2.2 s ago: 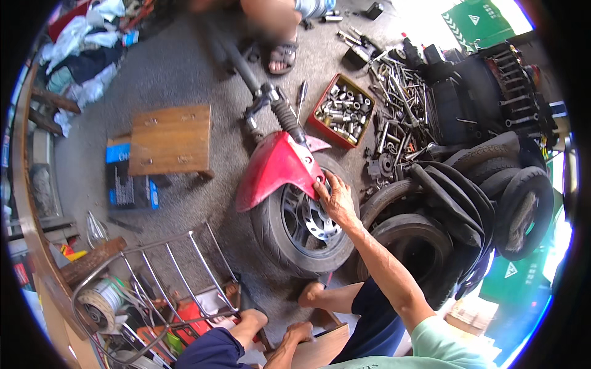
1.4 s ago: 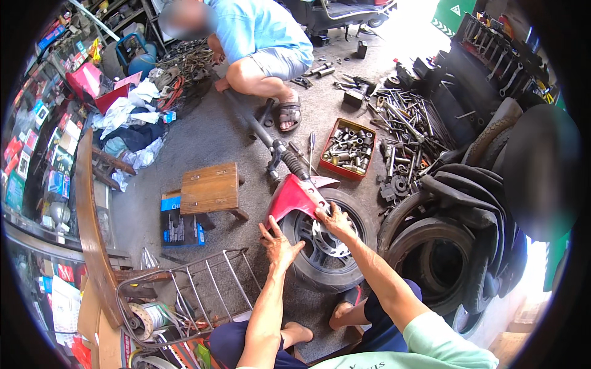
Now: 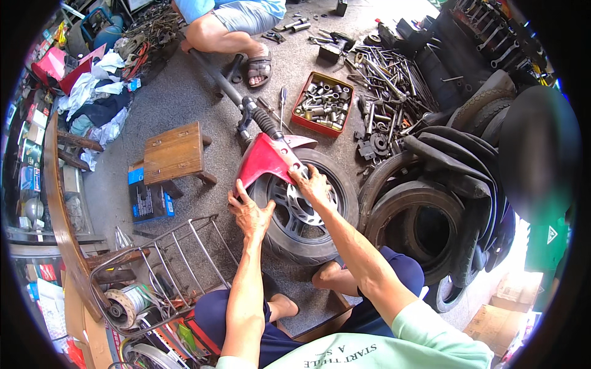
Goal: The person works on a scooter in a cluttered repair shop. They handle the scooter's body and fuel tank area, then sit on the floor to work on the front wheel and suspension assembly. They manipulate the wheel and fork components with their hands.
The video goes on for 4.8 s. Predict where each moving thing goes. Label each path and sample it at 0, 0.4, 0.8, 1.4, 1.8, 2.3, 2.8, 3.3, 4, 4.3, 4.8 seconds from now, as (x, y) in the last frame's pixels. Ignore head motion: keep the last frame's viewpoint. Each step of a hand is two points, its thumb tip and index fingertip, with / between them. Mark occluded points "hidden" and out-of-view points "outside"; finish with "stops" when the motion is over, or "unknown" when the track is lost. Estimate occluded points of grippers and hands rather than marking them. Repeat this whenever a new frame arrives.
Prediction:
left hand: (270, 205)/(235, 182) (270, 204)/(236, 182) (270, 207)/(236, 186) (265, 207)/(232, 188) (269, 208)/(236, 190) (270, 205)/(233, 190) (273, 211)/(242, 221) (275, 207)/(243, 216) (277, 209)/(246, 217) (275, 206)/(244, 214) (277, 216)/(245, 230)

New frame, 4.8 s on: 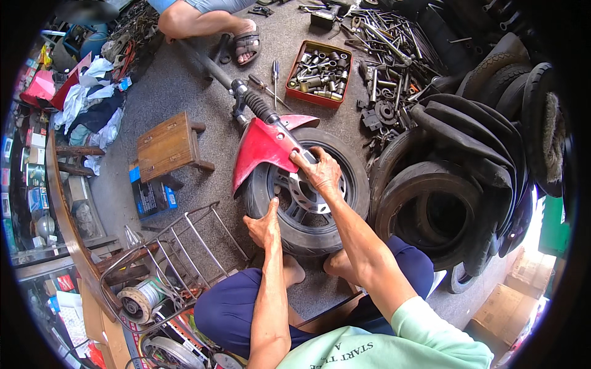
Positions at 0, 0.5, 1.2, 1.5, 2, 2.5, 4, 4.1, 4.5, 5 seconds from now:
left hand: (276, 200)/(245, 216) (274, 201)/(247, 220) (276, 202)/(250, 220) (277, 202)/(251, 220) (277, 200)/(252, 219) (276, 202)/(250, 222) (294, 215)/(253, 213) (295, 217)/(253, 215) (294, 220)/(251, 217) (299, 222)/(253, 219)
right hand: (293, 157)/(313, 152) (305, 171)/(329, 159) (306, 182)/(330, 174) (305, 182)/(331, 174) (305, 181)/(330, 175) (304, 184)/(329, 176) (319, 189)/(328, 170) (320, 198)/(330, 179) (335, 203)/(346, 190) (330, 202)/(338, 186)

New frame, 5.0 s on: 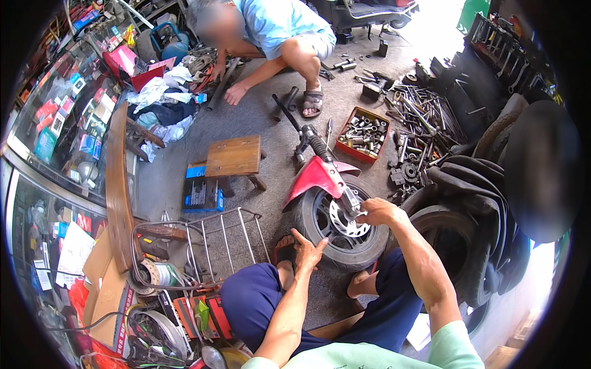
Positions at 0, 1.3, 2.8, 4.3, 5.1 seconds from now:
left hand: (328, 241)/(290, 232) (328, 254)/(288, 234) (331, 253)/(288, 234) stops
right hand: (357, 222)/(364, 214) (351, 223)/(356, 217) (351, 231)/(360, 220) (350, 229)/(359, 222) (349, 208)/(360, 204)

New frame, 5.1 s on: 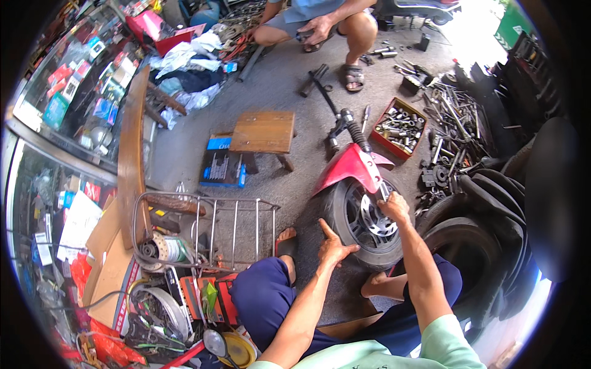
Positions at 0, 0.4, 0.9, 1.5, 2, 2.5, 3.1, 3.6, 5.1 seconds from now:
left hand: (357, 247)/(316, 222) (356, 247)/(314, 222) (354, 248)/(312, 223) (355, 247)/(312, 222) (354, 250)/(311, 223) (350, 257)/(329, 231) (353, 256)/(312, 223) (353, 256)/(312, 223) (347, 257)/(310, 223)

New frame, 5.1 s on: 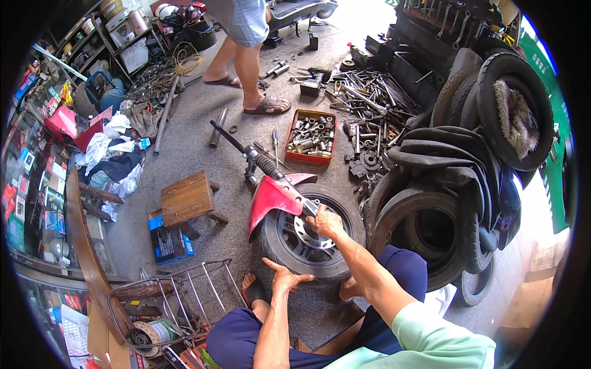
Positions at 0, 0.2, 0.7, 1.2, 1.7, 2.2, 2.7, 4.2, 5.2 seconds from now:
left hand: (310, 278)/(261, 263) (310, 278)/(261, 264) (308, 279)/(261, 262) (307, 279)/(260, 264) (306, 279)/(259, 264) (307, 278)/(260, 263) (311, 277)/(261, 263) (307, 278)/(288, 253) (313, 275)/(296, 264)
right hand: (306, 219)/(325, 208) (306, 219)/(326, 207) (305, 220)/(321, 211) (305, 219)/(323, 211) (304, 219)/(323, 210) (304, 219)/(324, 208) (306, 219)/(325, 211) (320, 232)/(319, 212) (320, 240)/(319, 212)

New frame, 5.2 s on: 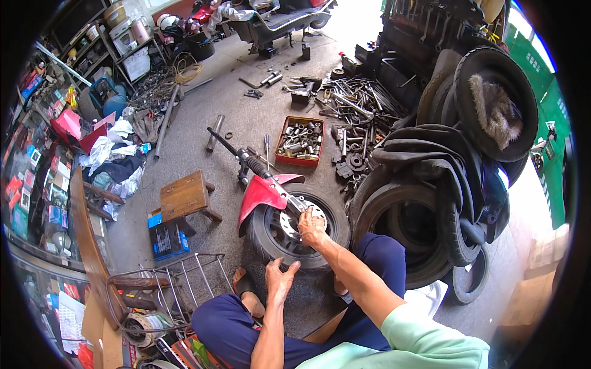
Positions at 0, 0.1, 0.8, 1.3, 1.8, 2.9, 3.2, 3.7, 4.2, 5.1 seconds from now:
left hand: (298, 265)/(283, 256) (290, 263)/(291, 259) (294, 271)/(272, 251) (283, 269)/(269, 253) (284, 263)/(274, 258) (276, 269)/(267, 241) (281, 272)/(269, 240) (283, 272)/(268, 241) unknown
right hand: (307, 236)/(306, 209) (308, 238)/(307, 209) (307, 236)/(306, 210) (283, 236)/(282, 211) (196, 250)/(192, 247) (298, 215)/(311, 203) (302, 217)/(316, 202) (299, 219)/(313, 207) (299, 220)/(315, 204) (299, 221)/(310, 206)

